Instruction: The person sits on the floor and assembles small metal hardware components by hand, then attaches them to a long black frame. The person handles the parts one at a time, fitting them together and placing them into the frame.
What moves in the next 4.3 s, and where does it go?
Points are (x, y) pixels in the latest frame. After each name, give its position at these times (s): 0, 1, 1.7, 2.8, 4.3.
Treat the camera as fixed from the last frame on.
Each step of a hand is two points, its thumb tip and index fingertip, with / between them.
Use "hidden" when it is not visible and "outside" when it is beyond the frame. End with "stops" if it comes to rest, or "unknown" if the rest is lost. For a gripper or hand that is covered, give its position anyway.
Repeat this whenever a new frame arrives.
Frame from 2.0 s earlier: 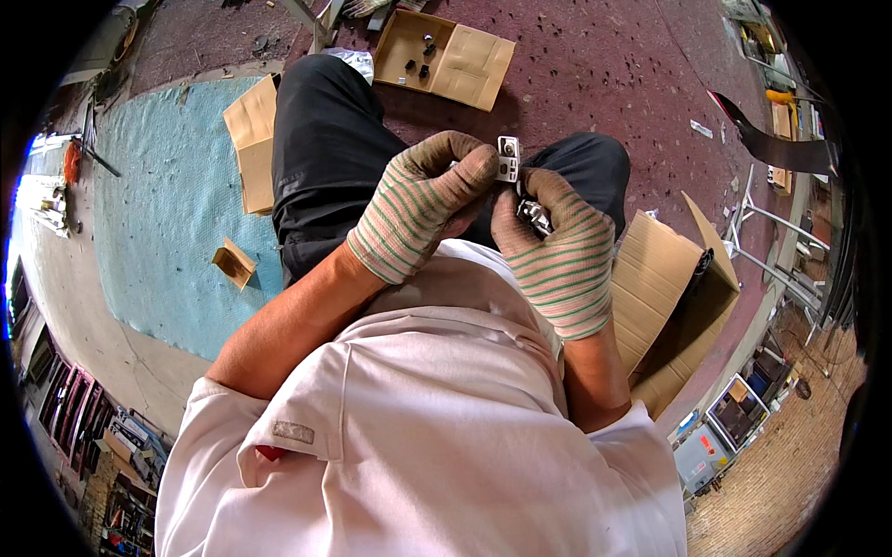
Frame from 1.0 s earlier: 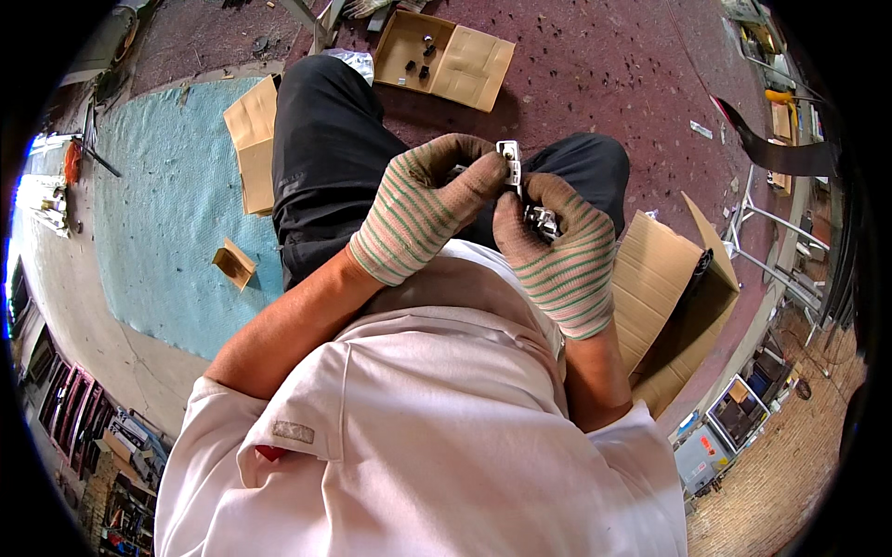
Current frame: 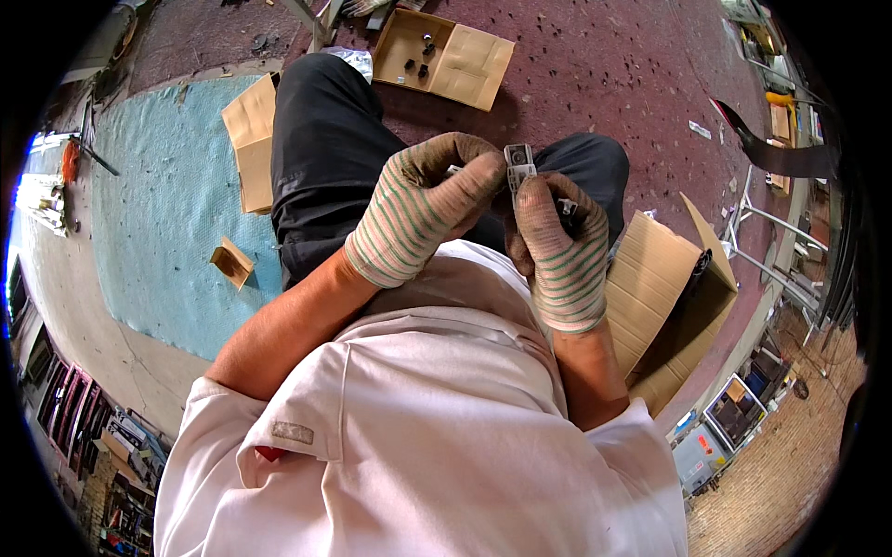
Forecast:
long silver metal slider bar with pin: (520, 167) (573, 164) (536, 185) hidden hidden
bunch of silver metal hardware parts: (567, 210) (605, 212) (577, 224) (523, 218) (475, 209)
left hand: (494, 163)/(502, 175) (427, 102)/(497, 125) (396, 83)/(504, 83) (375, 78)/(509, 97) (377, 90)/(505, 105)
right hand: (520, 187)/(514, 210) (562, 184)/(535, 179) (529, 206)/(520, 163) (479, 196)/(487, 167) (460, 210)/(466, 174)

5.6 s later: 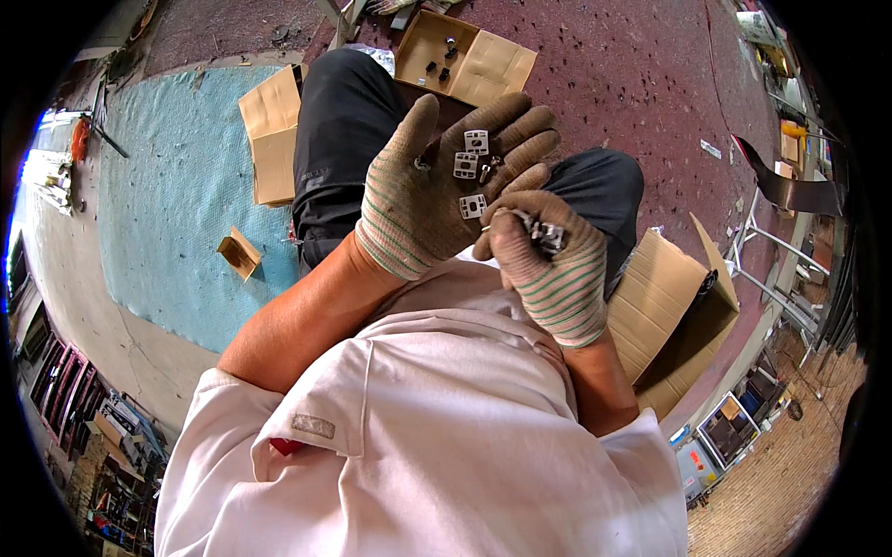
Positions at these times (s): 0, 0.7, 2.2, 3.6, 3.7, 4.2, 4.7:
bunch of silver metal hardware parts: (544, 234) (563, 209) (563, 175) (561, 183) (562, 182) (575, 188) (563, 193)
handful of small square metal plates: (470, 167) (460, 169) (427, 77) (433, 100) (434, 100) (423, 84) (412, 67)
small screws: (489, 168) (470, 163) hidden hidden hidden hidden hidden
left hand: (414, 82)/(530, 106) (443, 115)/(493, 118) (412, 45)/(435, 41) (426, 68)/(438, 68) (426, 68)/(439, 69) (401, 25)/(415, 46) (372, 29)/(415, 24)
right hand: (496, 219)/(494, 213) (520, 188)/(513, 184) (536, 159)/(528, 165) (535, 166)/(528, 172) (536, 165)/(529, 171) (549, 169)/(541, 176) (538, 175)/(530, 182)

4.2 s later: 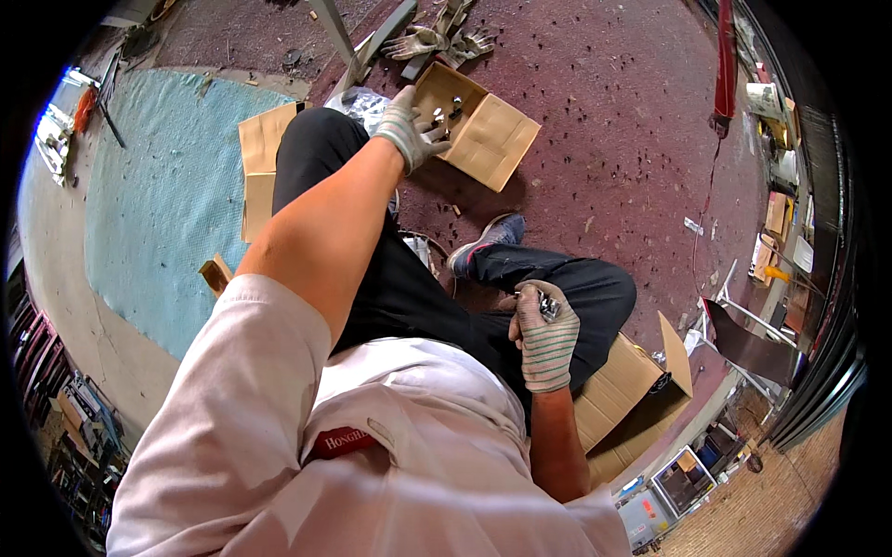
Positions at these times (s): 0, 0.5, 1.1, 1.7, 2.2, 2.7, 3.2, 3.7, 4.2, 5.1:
long silver metal slider bar with pin: hidden hidden hidden hidden hidden hidden (566, 406) (576, 408) (578, 411) (569, 375)
bunch of silver metal hardware parts: (548, 306) (536, 308) (537, 310) (548, 309) (536, 357) (532, 382) (561, 427) (568, 429) (572, 429) (580, 391)
handful of small square metal plates: (423, 150) (415, 132) (421, 136) (421, 136) (421, 136) hidden hidden hidden hidden hidden
small screws: hidden hidden hidden hidden hidden hidden (513, 367) (536, 376) (531, 370) hidden
left hand: (412, 90)/(421, 110) (382, 91)/(426, 92) (388, 26)/(426, 25) (496, 237)/(510, 246) (528, 275)/(560, 306) (537, 312)/(564, 343) (541, 318)/(564, 354) (567, 319)/(593, 357) (564, 317)/(587, 350) (556, 371)/(554, 368)
right hand: (528, 287)/(519, 289) (516, 290)/(508, 292) (516, 291)/(509, 293) (528, 290)/(514, 289) (510, 334)/(508, 329) (514, 361)/(525, 348) (602, 401)/(572, 370) (610, 402)/(583, 378) (611, 405)/(588, 381) (563, 380)/(567, 351)

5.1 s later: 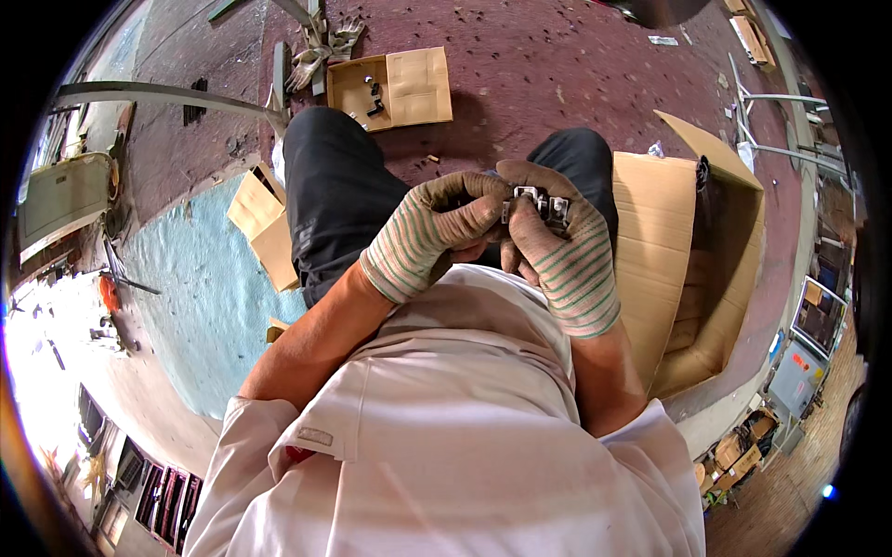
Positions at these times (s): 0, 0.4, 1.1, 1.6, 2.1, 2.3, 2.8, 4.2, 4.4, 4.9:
long silver metal slider bar with pin: (527, 199) (526, 198) (512, 204) (509, 227) (514, 223) (502, 206) (501, 191) stops
bunch of silver metal hardware parts: (556, 210) (553, 212) (551, 207) (542, 207) (548, 205) (549, 214) (549, 225) (529, 234) stops
left hand: (491, 199)/(507, 204) (505, 203)/(509, 210) (488, 199)/(493, 207) (495, 197)/(506, 208) (493, 187)/(495, 199) (478, 174)/(483, 189) (473, 167)/(481, 190) (482, 181)/(479, 200) stops
right hand: (518, 207)/(507, 177) (517, 210)/(504, 182) (521, 200)/(505, 188) (515, 198)/(493, 185) (525, 190)/(500, 183) (526, 200)/(503, 202) (509, 217)/(507, 214) (509, 219)/(514, 201) stops

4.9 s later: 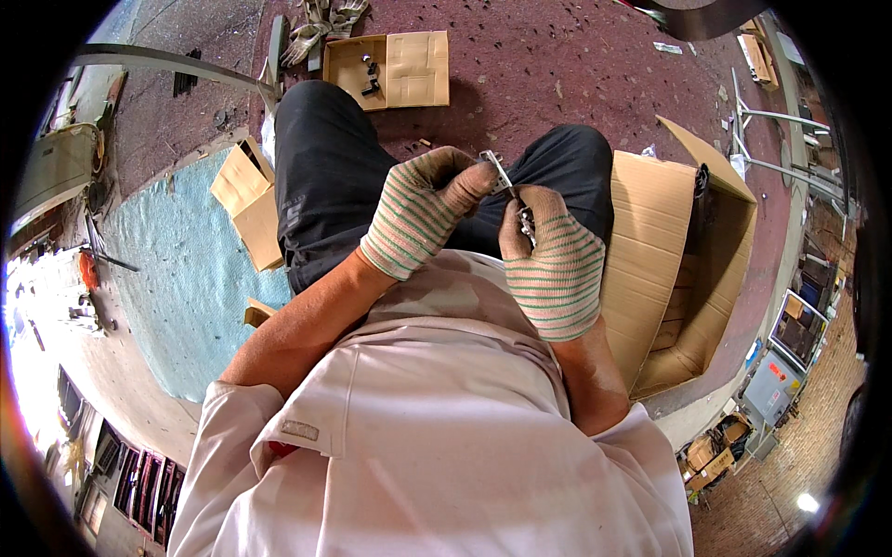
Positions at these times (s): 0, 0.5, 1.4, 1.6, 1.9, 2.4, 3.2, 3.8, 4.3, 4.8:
long silver metal slider bar with pin: (502, 175) (503, 179) (514, 201) (516, 197) (515, 201) (526, 221) (517, 215) (519, 201) (501, 215) (665, 174)
bunch of silver metal hardware parts: (527, 224) (530, 228) (568, 225) (575, 216) (570, 218) (560, 232) (574, 232) (602, 228) (543, 240) (703, 230)
left hand: (492, 170)/(488, 185) (492, 172)/(485, 181) (507, 187)/(499, 198) (504, 187)/(499, 201) (509, 200)/(505, 204) (506, 211)/(507, 217) (504, 193)/(512, 213) (487, 163)/(496, 196) (473, 170)/(478, 213) (499, 100)/(491, 163)
right hand: (516, 207)/(519, 194) (514, 210)/(522, 199) (529, 219)/(524, 216) (532, 211)/(526, 210) (519, 214)/(523, 208) (517, 230)/(524, 215) (527, 230)/(527, 216) (557, 211)/(548, 195) (510, 229)/(527, 197) (684, 196)/(683, 184)

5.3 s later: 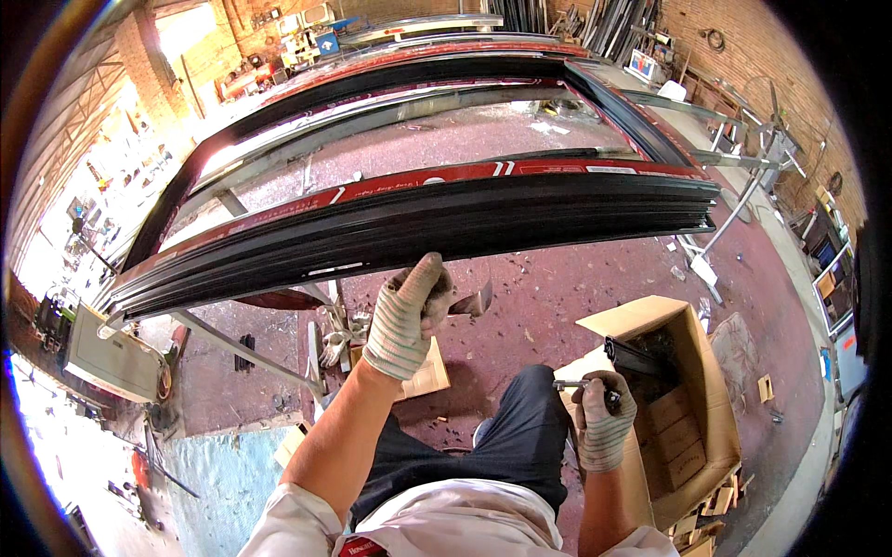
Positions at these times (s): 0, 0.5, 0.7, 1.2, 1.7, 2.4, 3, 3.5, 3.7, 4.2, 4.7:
long silver metal slider bar with pin: (569, 384) (582, 388) (617, 382) (694, 329) (675, 305) (658, 301) (638, 298) (649, 297) (642, 297) (633, 297) (640, 300)
bunch of silver metal hardware parts: (612, 400) (625, 404) (657, 403) (725, 358) (712, 327) (701, 320) (693, 305) (703, 317) (701, 317) (698, 315) (694, 338)
left hand: (432, 258)/(442, 289) (421, 249)/(425, 270) (388, 255)/(396, 277) (251, 285)/(278, 309) (230, 301)/(258, 316) (240, 301)/(252, 330) (230, 299)/(254, 323) (234, 296)/(248, 329) (234, 296)/(249, 329) (237, 303)/(260, 325) (238, 305)/(259, 333)
right hand: (593, 382)/(588, 380) (608, 384)/(605, 383) (640, 382)/(634, 380) (718, 333)/(706, 330) (700, 303)/(687, 301) (683, 301)/(677, 297) (668, 297)/(667, 290) (683, 305)/(680, 291) (670, 310)/(678, 290) (668, 312)/(674, 290) (667, 323)/(669, 305)

